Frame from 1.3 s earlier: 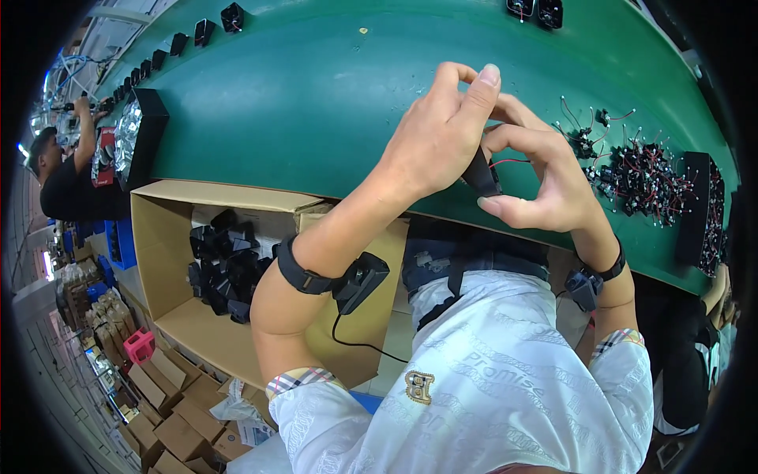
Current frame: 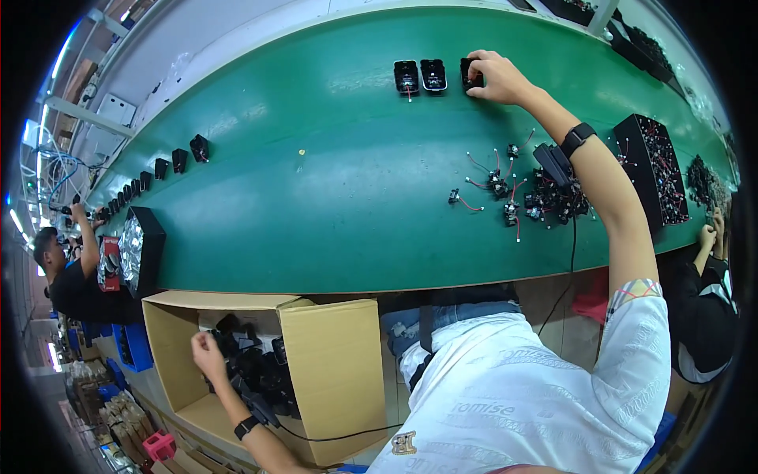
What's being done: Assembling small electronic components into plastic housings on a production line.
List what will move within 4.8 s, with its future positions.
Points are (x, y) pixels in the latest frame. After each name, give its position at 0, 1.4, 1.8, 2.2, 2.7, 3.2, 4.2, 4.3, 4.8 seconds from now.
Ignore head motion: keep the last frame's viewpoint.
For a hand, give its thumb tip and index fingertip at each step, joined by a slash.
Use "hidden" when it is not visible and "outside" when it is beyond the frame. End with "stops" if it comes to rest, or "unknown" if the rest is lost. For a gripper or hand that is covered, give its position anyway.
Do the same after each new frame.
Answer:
black plastic housing with wired component: (471, 75) (445, 78) stops
black plastic housing: hidden (204, 283) (378, 211) (375, 215) (373, 219) (367, 218) (389, 229) (389, 226) (399, 235)
small circuit board with red wire: (455, 197) (449, 192) (450, 217) (429, 204) (415, 206) (407, 211) (401, 210) (411, 206) hidden
left hand: (207, 333)/(204, 333) (194, 296)/(185, 240) (364, 196)/(407, 188) (360, 191)/(398, 195) (381, 208)/(397, 197) (376, 207)/(391, 199) (364, 186)/(406, 203) (375, 197)/(410, 205) (426, 258)/(405, 221)
right hand: (473, 91)/(477, 79) (459, 208)/(447, 198) (457, 227)/(445, 214) (425, 218)/(424, 209) (417, 214)/(410, 205) (408, 207)/(399, 201) (401, 216)/(392, 200) (398, 205)/(390, 186) (416, 217)/(403, 203)

